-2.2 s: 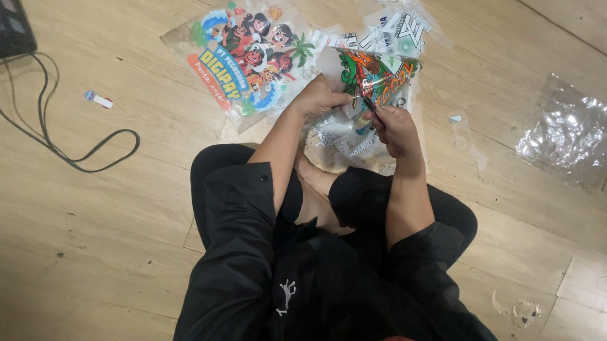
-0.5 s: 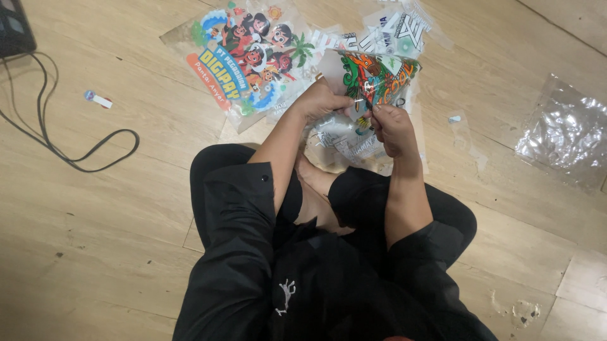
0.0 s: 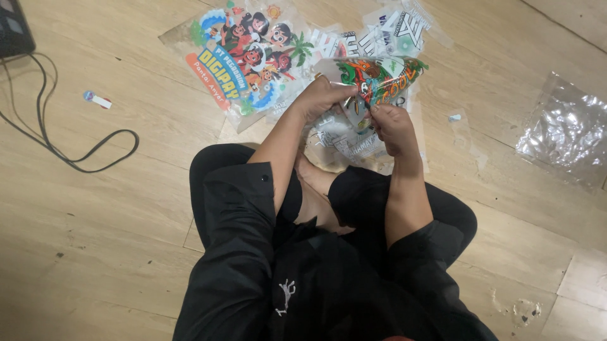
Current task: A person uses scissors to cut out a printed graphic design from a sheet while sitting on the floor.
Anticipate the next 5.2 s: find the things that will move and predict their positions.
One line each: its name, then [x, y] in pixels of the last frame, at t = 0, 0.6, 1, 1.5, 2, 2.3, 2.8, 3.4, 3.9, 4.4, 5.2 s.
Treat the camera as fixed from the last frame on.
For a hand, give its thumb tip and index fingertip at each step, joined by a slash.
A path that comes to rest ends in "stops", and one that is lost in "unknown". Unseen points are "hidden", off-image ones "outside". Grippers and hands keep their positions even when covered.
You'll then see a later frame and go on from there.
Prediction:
colorful orange and green graphic sheet: [372, 81] [374, 62] [364, 65] [359, 67] [360, 68] [362, 71] [362, 73] [366, 71] [372, 69] [367, 73] [373, 65]
small red-handled scissors: [367, 105] [366, 104] [363, 102] [362, 102] [363, 105] [358, 113] [360, 111] [360, 116] [376, 112] [391, 108] [368, 119]
left hand: [358, 91]/[348, 99] [349, 75]/[347, 69] [348, 82]/[344, 64] [348, 84]/[346, 71] [349, 88]/[347, 82] [354, 91]/[357, 100] [360, 94]/[356, 92] [365, 92]/[360, 86] [340, 88]/[338, 83] [332, 94]/[332, 78] [364, 100]/[357, 91]
right hand: [374, 106]/[370, 118] [370, 107]/[366, 118] [362, 104]/[362, 112] [364, 105]/[359, 115] [367, 107]/[355, 116] [365, 110]/[361, 124] [370, 108]/[361, 125] [372, 109]/[363, 125] [370, 108]/[357, 121] [399, 109]/[394, 124] [377, 102]/[379, 110]

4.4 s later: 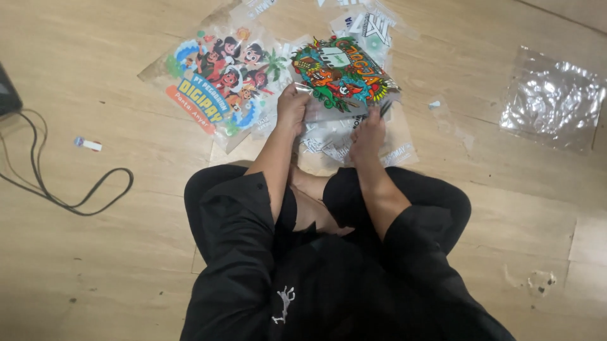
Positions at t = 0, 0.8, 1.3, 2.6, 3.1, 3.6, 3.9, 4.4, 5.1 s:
colorful orange and green graphic sheet: [341, 77] [345, 68] [329, 65] [331, 70] stops
small red-handled scissors: [368, 106] [349, 120] [338, 108] [333, 106] stops
left hand: [311, 102]/[309, 86] [342, 103]/[335, 95] [325, 91]/[314, 78] [325, 92]/[323, 85] [326, 92]/[319, 80] [324, 93]/[321, 86] [323, 93]/[321, 84] [324, 93]/[322, 88] [323, 89]/[319, 97]
right hand: [376, 106]/[373, 121] [354, 102]/[358, 110] [345, 108]/[335, 117] stops

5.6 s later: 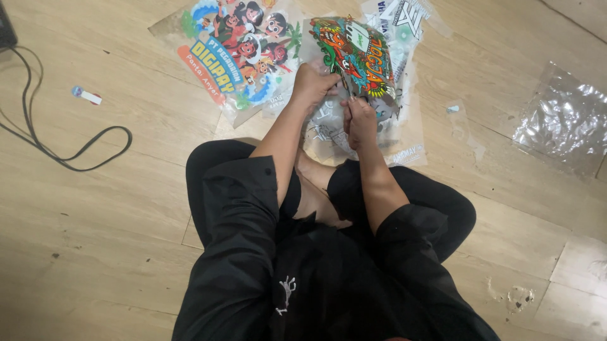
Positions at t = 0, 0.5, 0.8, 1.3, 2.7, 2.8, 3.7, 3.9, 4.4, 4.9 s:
colorful orange and green graphic sheet: [352, 57] [352, 60] [352, 62] [352, 64] [357, 73] [357, 71] stops
small red-handled scissors: [348, 92] [349, 92] [349, 92] [348, 92] [345, 104] [345, 102] [345, 93] stops
left hand: [338, 77]/[339, 64] [340, 78]/[341, 65] [339, 80]/[342, 67] [339, 82]/[342, 68] [329, 91]/[333, 82] [330, 87]/[335, 80] [338, 83]/[340, 77] [339, 83]/[339, 78] [346, 83]/[335, 77] [347, 83]/[334, 75]

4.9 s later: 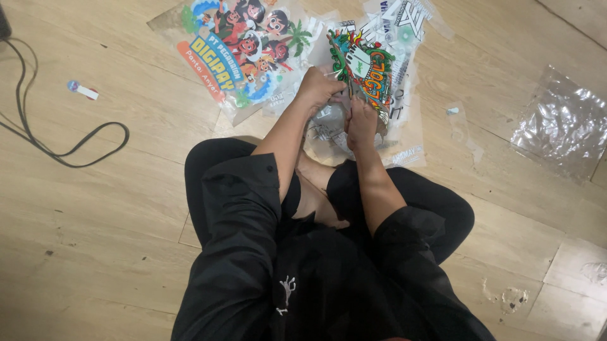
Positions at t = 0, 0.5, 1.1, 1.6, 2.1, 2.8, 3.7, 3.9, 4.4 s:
small red-handled scissors: [350, 94] [350, 95] [351, 95] [347, 98] [367, 99] [354, 96] [348, 96] [351, 98] [371, 104]
left hand: [349, 84]/[335, 75] [350, 85]/[334, 76] [348, 86]/[336, 76] [341, 81]/[339, 75] [335, 84]/[345, 76] [336, 85]/[343, 68] [337, 81]/[341, 75] [332, 76]/[336, 67] [285, 36]/[325, 64]
right hand: [359, 95]/[352, 115] [359, 94]/[354, 115] [358, 95]/[355, 112] [356, 101]/[354, 114] [374, 103]/[365, 107] [363, 100]/[352, 109] [357, 100]/[346, 108] [358, 101]/[353, 108] [368, 106]/[372, 93]

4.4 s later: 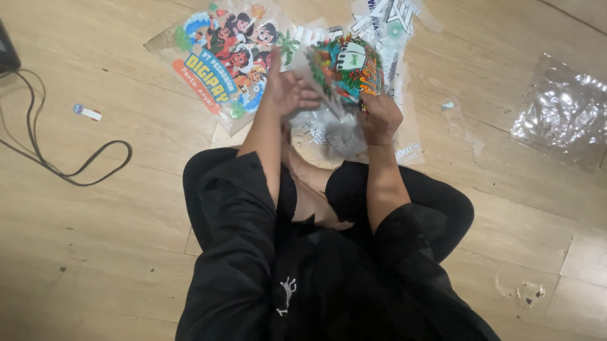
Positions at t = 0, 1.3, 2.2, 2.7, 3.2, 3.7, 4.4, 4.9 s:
colorful orange and green graphic sheet: [343, 69] [308, 63] [315, 72] [312, 68] [319, 66] [311, 67] [317, 72] [318, 73]
small red-handled scissors: [362, 105] [368, 93] [362, 96] [380, 98] [367, 100] [354, 103] [339, 110] [342, 109]
left hand: [272, 48]/[316, 71] [313, 80]/[301, 80] [320, 91]/[309, 89] [328, 91]/[328, 81] [334, 96]/[323, 86] [321, 87]/[310, 80] [324, 95]/[316, 85] [324, 94]/[316, 85]
right hand: [361, 107]/[362, 94] [366, 99]/[359, 106] [341, 103]/[353, 104] [355, 99]/[367, 105] [336, 108]/[343, 118] [360, 102]/[349, 106] [346, 105]/[343, 125] [348, 106]/[345, 118]

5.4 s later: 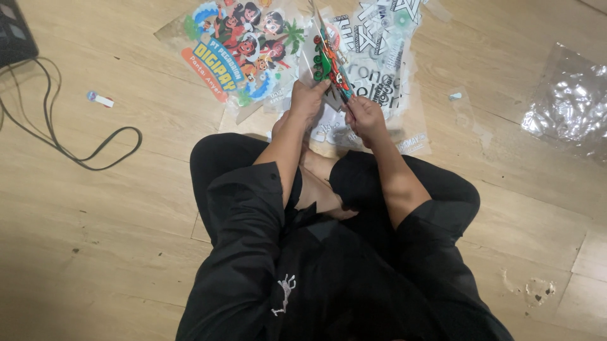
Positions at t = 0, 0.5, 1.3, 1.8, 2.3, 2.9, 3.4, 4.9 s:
colorful orange and green graphic sheet: [325, 60] [324, 58] [342, 72] [345, 73] [343, 74] [346, 75] [348, 74] [349, 56]
small red-handled scissors: [345, 103] [349, 106] [358, 103] [353, 106] [355, 107] [355, 105] [354, 105] [418, 81]
left hand: [332, 83]/[324, 75] [335, 78]/[325, 74] [344, 89]/[339, 80] [347, 92]/[343, 79] [344, 92]/[341, 77] [347, 94]/[344, 79] [348, 95]/[345, 81] [329, 74]/[322, 57]
right hand: [353, 97]/[348, 113] [355, 96]/[345, 107] [366, 102]/[367, 113] [362, 105]/[364, 116] [363, 105]/[365, 116] [362, 103]/[365, 120] [362, 105]/[365, 114] [407, 82]/[413, 70]

